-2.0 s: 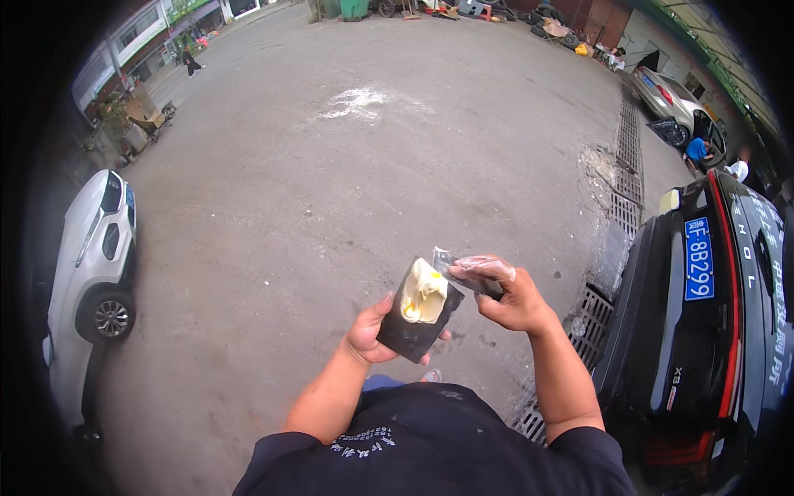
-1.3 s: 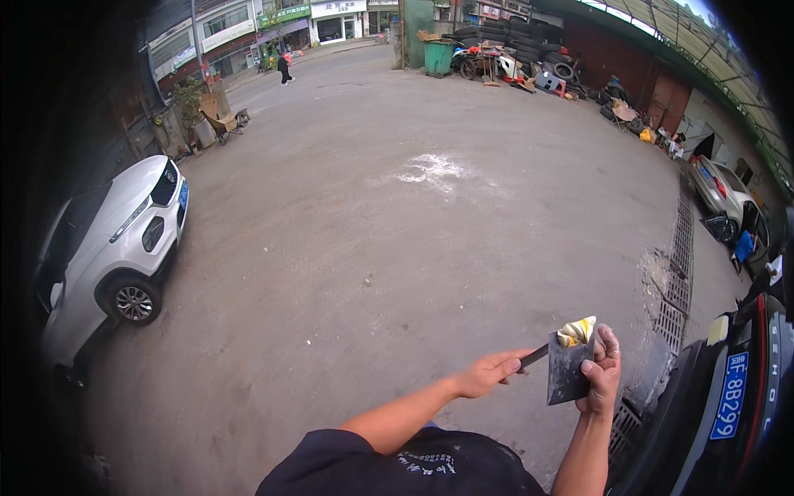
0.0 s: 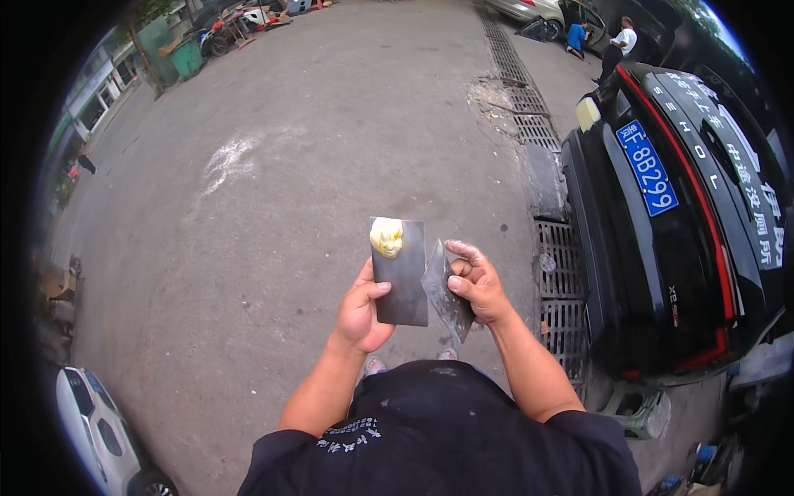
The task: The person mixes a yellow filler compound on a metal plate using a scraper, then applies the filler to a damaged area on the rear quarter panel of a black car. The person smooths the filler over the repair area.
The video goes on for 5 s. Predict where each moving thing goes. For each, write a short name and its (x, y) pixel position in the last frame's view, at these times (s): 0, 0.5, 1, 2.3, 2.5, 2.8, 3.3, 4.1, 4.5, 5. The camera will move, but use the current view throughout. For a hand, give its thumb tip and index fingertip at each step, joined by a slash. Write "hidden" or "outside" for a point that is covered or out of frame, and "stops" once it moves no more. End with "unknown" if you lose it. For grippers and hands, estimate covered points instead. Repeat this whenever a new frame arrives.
rectangular metal mixing plate: (398, 272) (383, 262) (392, 279) (386, 292) (391, 292) (381, 247) (399, 278) (389, 242) (392, 286) (387, 237)
thin smudged metal scraper: (448, 290) (430, 301) (463, 238) (421, 256) (440, 250) (437, 291) (455, 245) (410, 242) (432, 242) (421, 275)
pale yellow filler paste: (387, 237) (376, 233) (445, 217) (388, 280) (392, 279) (383, 228) (424, 237) (385, 217) (393, 274) (392, 225)
left hand: (384, 285)/(393, 243) (372, 277)/(384, 243) (368, 274)/(398, 261) (348, 274)/(399, 266) (348, 275)/(398, 262) (348, 252)/(390, 226) (370, 264)/(409, 258) (369, 251)/(387, 228) (349, 266)/(402, 257) (372, 259)/(391, 229)
right hand: (449, 281)/(447, 244) (443, 297)/(445, 252) (477, 256)/(488, 198) (454, 282)/(411, 255) (466, 270)/(438, 237) (452, 286)/(449, 241) (472, 267)/(464, 214) (436, 264)/(417, 225) (454, 263)/(424, 231) (430, 270)/(428, 228)

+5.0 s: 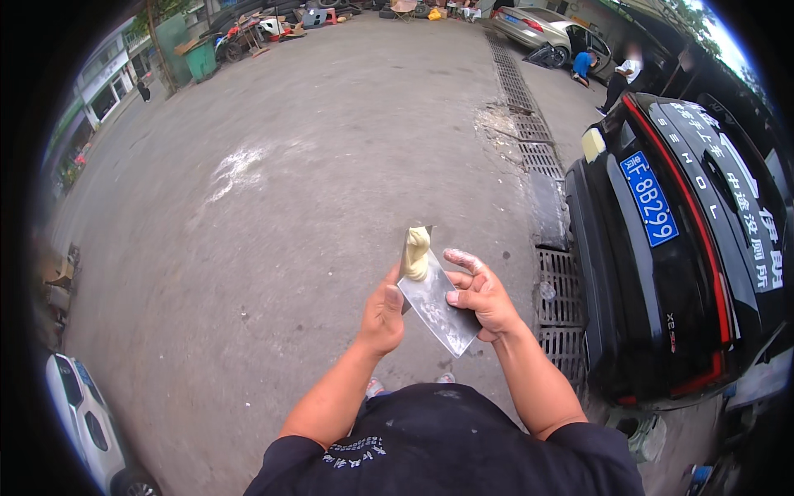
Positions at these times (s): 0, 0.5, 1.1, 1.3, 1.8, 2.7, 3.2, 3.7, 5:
rectangular metal mixing plate: (411, 264) (405, 309) (387, 276) (385, 272) (384, 278) (393, 313) (397, 304) (412, 305) (372, 273)
thin smudged metal scraper: (439, 303) (439, 288) (434, 262) (427, 282) (473, 264) (433, 290) (461, 272) (483, 304) (415, 269)
pale yellow filler paste: (416, 253) (404, 286) (386, 257) (382, 254) (381, 258) (396, 282) (398, 274) (396, 273) (354, 244)
left hand: (396, 286)/(413, 257) (370, 293)/(417, 286) (370, 278)/(385, 257) (363, 276)/(385, 256) (350, 276)/(390, 255) (362, 297)/(406, 292) (359, 290)/(401, 282) (401, 305)/(403, 291) (362, 273)/(359, 260)
right hand: (450, 298)/(447, 257) (463, 309)/(441, 276) (444, 285)/(428, 245) (444, 299)/(422, 265) (481, 283)/(479, 238) (456, 311)/(428, 274) (473, 293)/(468, 252) (491, 291)/(463, 267) (420, 287)/(447, 241)

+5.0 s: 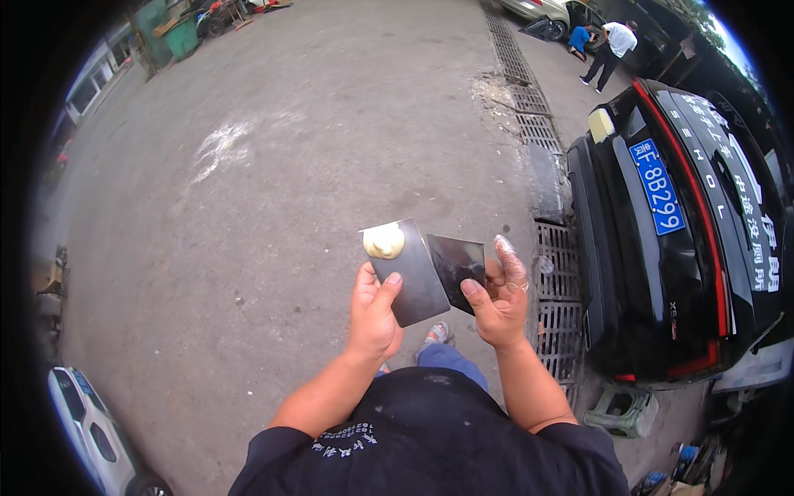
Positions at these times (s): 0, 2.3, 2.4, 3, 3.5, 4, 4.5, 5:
rectangular metal mixing plate: (406, 273) (530, 85) (532, 83) (538, 68) (534, 58) (514, 47) (523, 49) (523, 49)
thin smudged metal scraper: (458, 270) (546, 97) (547, 98) (565, 106) (541, 75) (541, 32) (547, 49) (533, 45)
pale yellow filler paste: (383, 241) (525, 73) (527, 71) (535, 58) (538, 56) (534, 29) (528, 45) (526, 47)
left hand: (395, 274)/(389, 259) (526, 81)/(524, 80) (527, 79)/(525, 78) (536, 67)/(534, 63) (529, 57)/(536, 60) (507, 37)/(520, 51) (513, 39)/(528, 52) (517, 42)/(526, 52)
right hand: (463, 290)/(493, 241) (549, 87)/(535, 82) (549, 88)/(536, 84) (570, 102)/(575, 103) (547, 75)/(554, 73) (543, 39)/(549, 27) (548, 56)/(549, 46) (536, 51)/(536, 42)

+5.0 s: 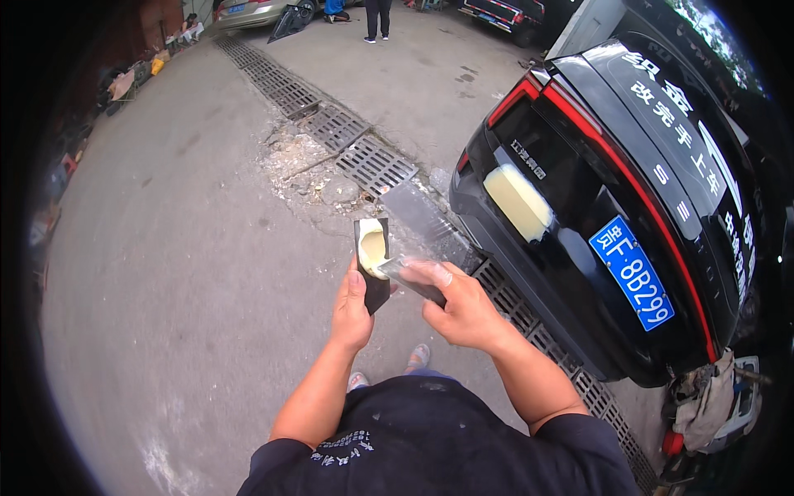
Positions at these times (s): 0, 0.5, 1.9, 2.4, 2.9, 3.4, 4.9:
rectangular metal mixing plate: (372, 265) (384, 305) (358, 288) (303, 286) (298, 291) (308, 249) (228, 174)
thin smudged metal scraper: (413, 280) (443, 266) (417, 237) (340, 292) (361, 238) (337, 208) (245, 135)
pale yellow filler paste: (372, 247) (388, 289) (354, 257) (297, 266) (294, 270) (317, 213) (230, 166)
left hand: (354, 272)/(375, 249) (345, 287)/(398, 279) (321, 286)/(365, 268) (283, 292)/(306, 264) (263, 296)/(300, 265) (311, 270)/(301, 235) (206, 170)/(239, 157)
right hand: (436, 300)/(414, 263) (462, 288)/(443, 256) (426, 269)/(408, 230) (366, 307)/(339, 277) (379, 268)/(366, 224) (347, 231)/(323, 196) (267, 145)/(237, 129)

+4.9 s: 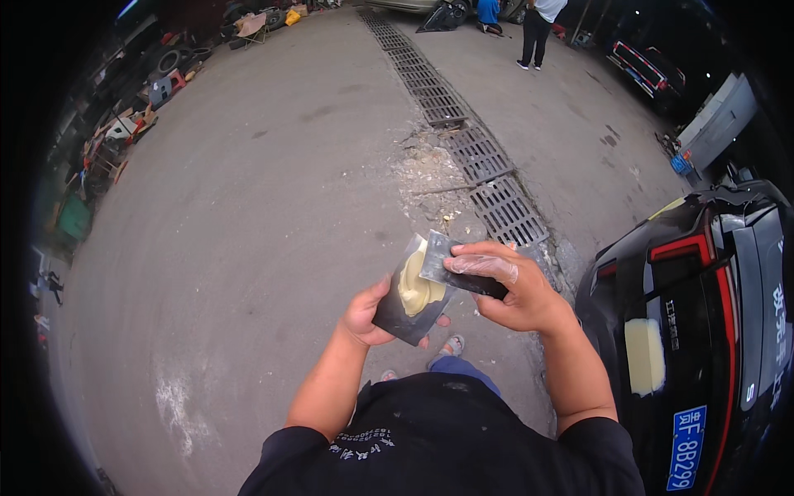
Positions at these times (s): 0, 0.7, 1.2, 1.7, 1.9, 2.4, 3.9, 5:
rectangular metal mixing plate: (413, 291) (532, 202) (527, 171) (535, 136) (546, 134) (582, 139) (608, 130) (636, 108)
thin smudged metal scraper: (463, 267) (553, 222) (561, 154) (553, 141) (561, 135) (609, 143) (624, 134) (636, 117)
pale yellow filler paste: (418, 280) (545, 189) (533, 162) (538, 130) (549, 128) (584, 135) (610, 126) (639, 109)
left hand: (381, 273)/(430, 265) (533, 205)/(532, 192) (507, 152)/(536, 166) (529, 128)/(539, 136) (540, 129)/(547, 134) (570, 119)/(587, 138) (606, 123)/(608, 130) (632, 102)/(637, 113)
right hand: (487, 291)/(458, 263) (562, 216)/(555, 193) (569, 174)/(564, 143) (559, 153)/(559, 135) (567, 149)/(567, 131) (611, 156)/(610, 138) (624, 139)/(627, 130) (640, 116)/(643, 121)

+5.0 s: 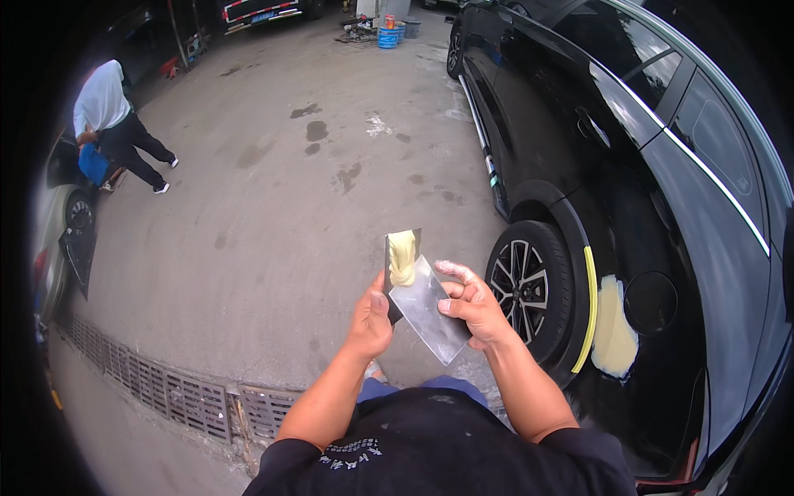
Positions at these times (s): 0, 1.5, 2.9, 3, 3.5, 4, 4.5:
rectangular metal mixing plate: (398, 273) (438, 141) (479, 175) (484, 181) (491, 175) (476, 181) (500, 167)
thin smudged metal scraper: (432, 310) (473, 137) (517, 166) (525, 174) (520, 179) (518, 175) (490, 200)
pale yellow filler paste: (402, 257) (443, 132) (494, 170) (501, 175) (502, 168) (485, 177) (511, 165)
left hand: (380, 292)/(402, 260) (421, 126)/(446, 137) (473, 149)/(498, 178) (476, 153)/(500, 183) (482, 159)/(501, 172) (470, 152)/(496, 184) (480, 157)/(503, 169)
right hand: (443, 305)/(441, 266) (472, 159)/(474, 123) (512, 193)/(521, 149) (521, 203)/(525, 161) (506, 195)/(523, 171) (515, 203)/(517, 162) (501, 198)/(522, 191)

